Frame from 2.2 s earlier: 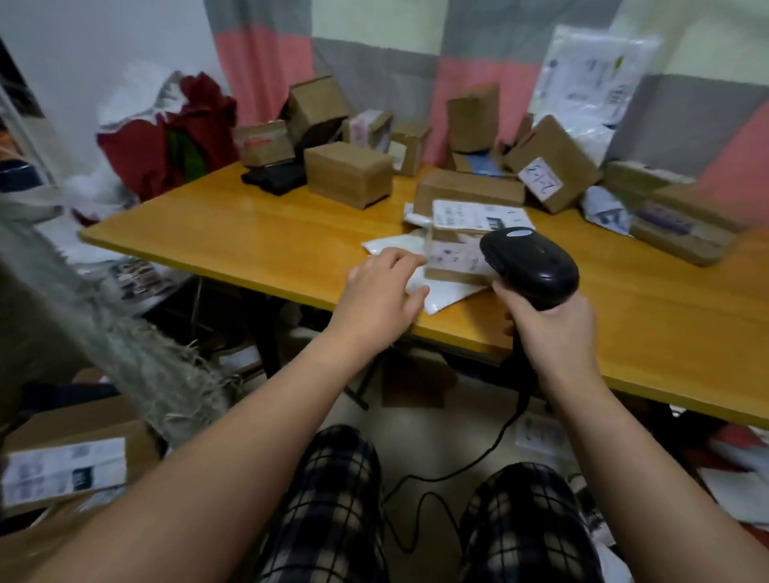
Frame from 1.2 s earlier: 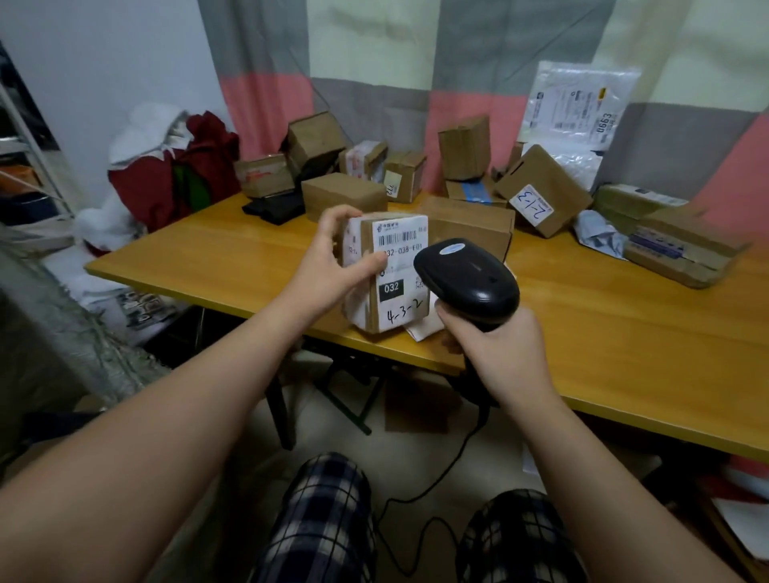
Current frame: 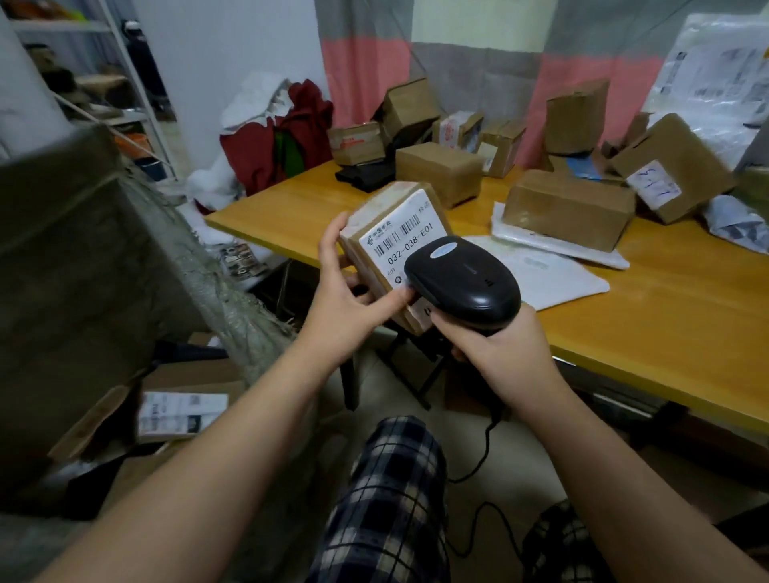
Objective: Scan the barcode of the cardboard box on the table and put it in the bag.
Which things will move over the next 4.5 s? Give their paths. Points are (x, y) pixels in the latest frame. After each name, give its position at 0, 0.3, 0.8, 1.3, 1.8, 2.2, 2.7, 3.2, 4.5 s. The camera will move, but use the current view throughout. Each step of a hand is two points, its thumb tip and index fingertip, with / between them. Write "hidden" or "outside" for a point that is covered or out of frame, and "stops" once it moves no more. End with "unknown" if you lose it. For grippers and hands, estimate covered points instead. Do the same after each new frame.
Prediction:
black barcode scanner: (464, 288) (317, 339) (312, 353) (341, 352) (535, 312) (665, 310) (636, 300) (617, 275) (611, 226)
small cardboard box marked 4-3-2: (394, 250) (191, 344) (214, 397) (237, 423) stops
white padded mailer with red logo: (541, 274) (541, 274) (541, 274) (541, 274) (541, 274) (531, 270) (514, 266) (519, 218) (505, 209)
left hand: (410, 290)/(349, 212) (223, 375)/(129, 315) (229, 412)/(199, 352) (259, 367)/(223, 332) (433, 300)/(422, 272) (558, 315)/(526, 279) (474, 268)/(480, 263) (456, 236)/(452, 226) (459, 140)/(456, 144)
right hand: (428, 313)/(440, 283) (294, 379)/(308, 338) (302, 383)/(312, 353) (324, 385)/(332, 354) (500, 341)/(515, 352) (612, 327)/(631, 336) (586, 318)/(594, 325) (559, 299)/(589, 269) (564, 254)/(570, 259)

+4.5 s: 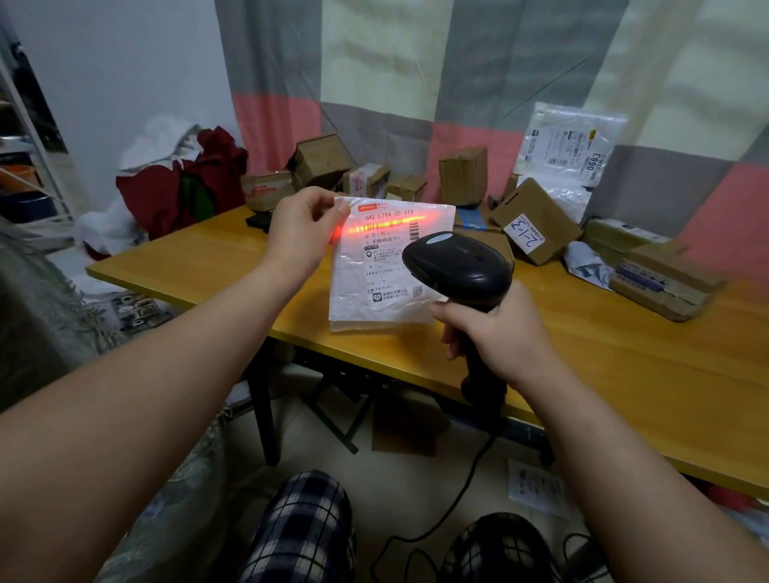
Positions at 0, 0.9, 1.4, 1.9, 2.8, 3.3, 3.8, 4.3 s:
black barcode scanner: (464, 280) (170, 397) (189, 415) (203, 371) (202, 400) (389, 322) (536, 287) (523, 269)
white padded mailer with red logo: (387, 262) (24, 406) outside (19, 443) stops
cardboard box with yellowish label marked 2-1-3: (493, 244) (493, 244) (493, 244) (493, 244) (493, 244) (493, 244) (467, 263) (457, 260)
large gray-green woven sack: (84, 433) (84, 433) (84, 433) outside outside outside stops
left hand: (344, 201)/(342, 203) outside outside (125, 473)/(136, 458) (119, 464)/(109, 465) (302, 365)/(291, 356) (445, 268)/(429, 237) (433, 256)/(426, 250)
right hand: (430, 304)/(436, 309) (157, 442)/(162, 398) (182, 453)/(180, 424) (185, 414)/(177, 393) (190, 440)/(187, 426) (367, 341)/(377, 341) (511, 273)/(518, 276) (505, 250)/(506, 263)

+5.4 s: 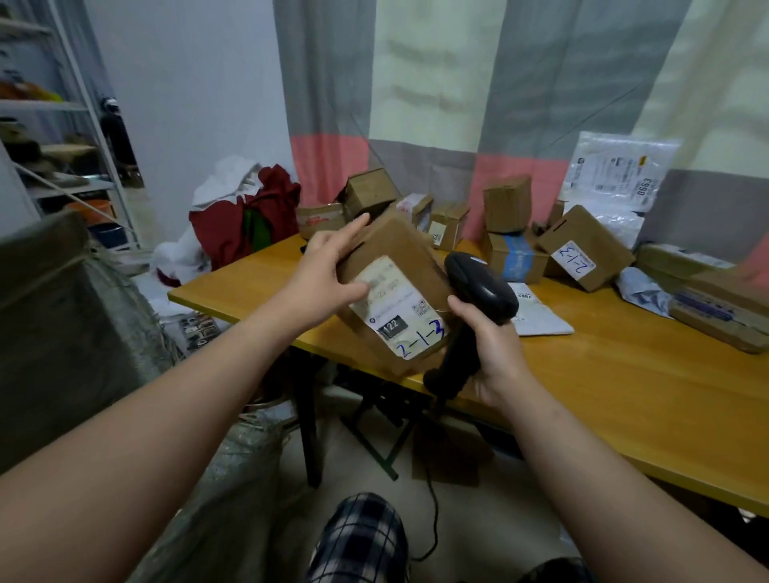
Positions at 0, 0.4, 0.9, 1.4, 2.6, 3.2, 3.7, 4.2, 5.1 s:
black barcode scanner: (476, 307) (504, 315) (489, 326) (500, 334) (168, 487) (226, 480) (399, 372) (580, 362) (583, 368)
cardboard box with yellowish label marked 2-1-3: (394, 292) (418, 302) (427, 304) (426, 305) (31, 493) (101, 521) (102, 563) stops
white padded mailer marked 7502: (536, 313) (536, 313) (536, 313) (536, 313) (536, 313) (536, 313) (536, 313) (536, 313) (468, 355)
left hand: (370, 280)/(367, 212) (403, 285)/(371, 241) (424, 315)/(381, 237) (425, 315)/(381, 236) (58, 525)/(16, 450) (117, 530)/(128, 467) (317, 397)/(310, 367) (491, 349)/(480, 317) (471, 352)/(466, 336)
right hand: (444, 298)/(448, 294) (470, 315)/(482, 307) (459, 340)/(460, 335) (467, 344)/(473, 347) (162, 521)/(168, 481) (218, 519)/(226, 491) (373, 387)/(384, 383) (553, 350)/(564, 349) (550, 364)/(562, 358)

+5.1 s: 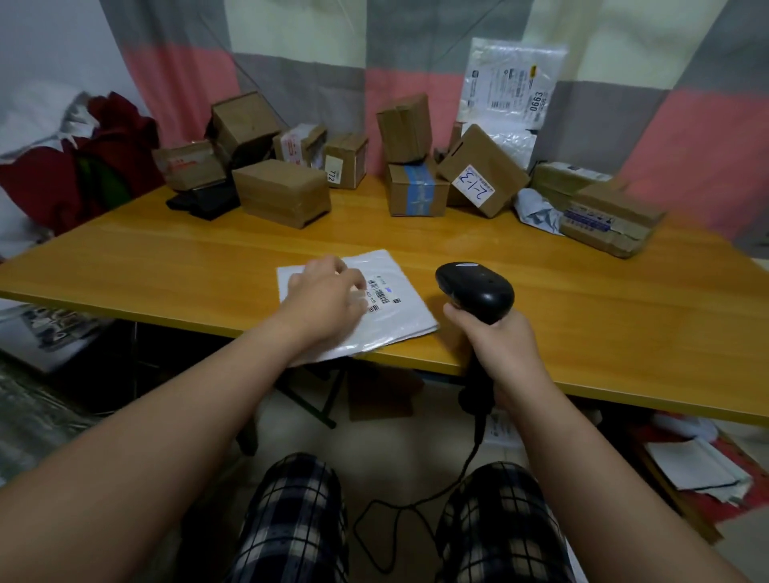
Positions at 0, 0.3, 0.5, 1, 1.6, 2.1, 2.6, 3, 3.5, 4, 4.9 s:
black barcode scanner: (477, 301) (447, 291) (434, 284) (411, 276) (407, 286) (318, 299) (22, 426) outside (92, 462) outside (346, 187)
white padded mailer marked 7502: (361, 305) (352, 324) (345, 334) (340, 252) (343, 251) (273, 268) outside outside outside stops
large gray-green woven sack: (42, 433) (42, 433) (42, 433) (42, 433) (42, 433) (42, 433) (42, 433) (42, 433) (42, 433) outside outside
left hand: (370, 300)/(365, 282) (376, 325)/(353, 294) (330, 293)/(288, 251) (281, 240)/(273, 238) (284, 243)/(275, 239) (181, 293)/(181, 278) outside outside (13, 524)/outside outside (232, 236)/(216, 247)
right hand: (446, 301)/(457, 292) (417, 318)/(421, 301) (419, 327)/(421, 307) (376, 293)/(391, 307) (373, 300)/(387, 318) (287, 327)/(298, 323) (6, 480)/(24, 435) outside (104, 498)/(99, 479) outside (302, 162)/(327, 189)

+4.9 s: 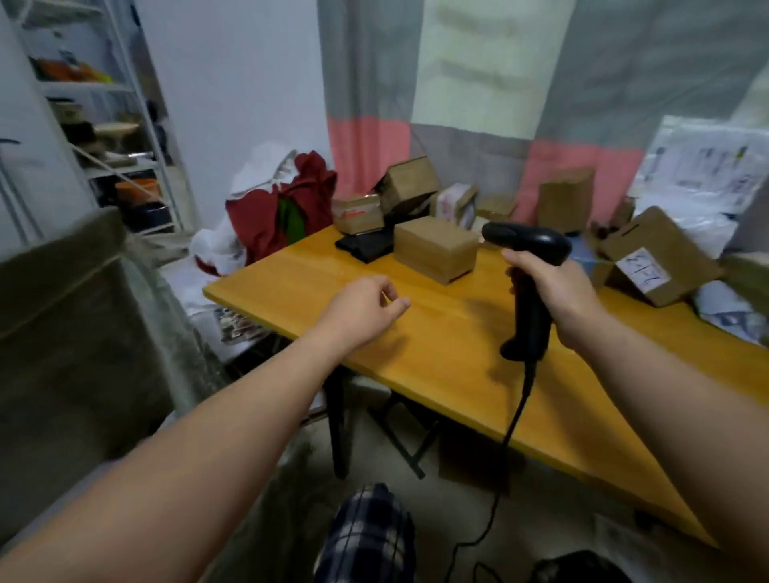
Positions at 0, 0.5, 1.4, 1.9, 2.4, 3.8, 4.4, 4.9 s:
black barcode scanner: (529, 270) (529, 238) (563, 304) (555, 334) (562, 317) (528, 297) (284, 348) (232, 420)
taped cardboard box marked 4-3-4: (435, 249) (443, 245) (481, 289) (473, 319) (475, 307) (438, 276) (176, 381) (96, 413)
left hand: (411, 295)/(393, 300) (442, 226)/(417, 211) (426, 251)/(428, 269) (425, 311)/(422, 289) (451, 319)/(433, 284) (439, 301)/(400, 283) (211, 412)/(132, 387) (127, 453)/(84, 406)
right hand: (495, 246)/(504, 266) (510, 219)/(515, 233) (545, 279)/(540, 287) (519, 326)/(526, 322) (526, 316)/(533, 302) (494, 292)/(502, 313) (264, 380)/(261, 370) (218, 450)/(236, 430)

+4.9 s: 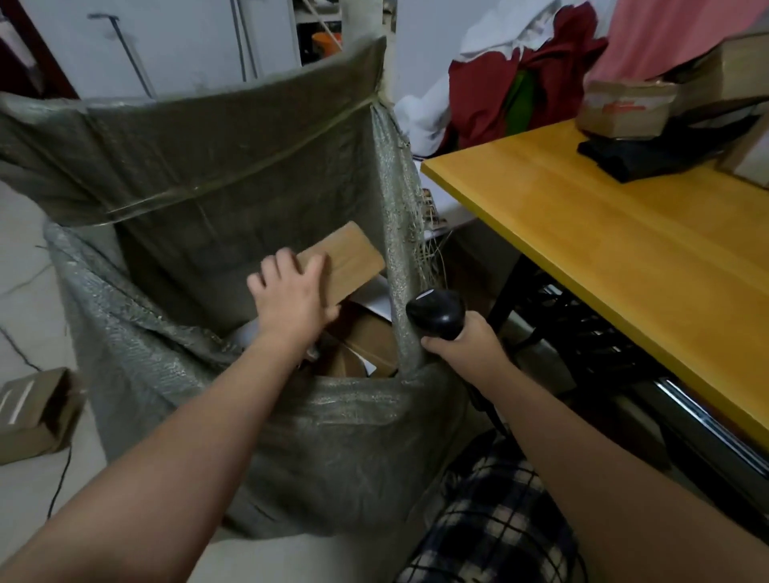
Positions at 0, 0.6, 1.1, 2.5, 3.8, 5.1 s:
black barcode scanner: (436, 316) (497, 287) outside outside outside outside
taped cardboard box marked 4-3-4: (334, 264) (303, 283) (360, 308) hidden hidden hidden
left hand: (339, 307)/(315, 251) (380, 283)/(369, 258) (715, 310)/(706, 272) outside outside outside
right hand: (419, 340)/(436, 327) (471, 304)/(488, 285) outside outside outside outside

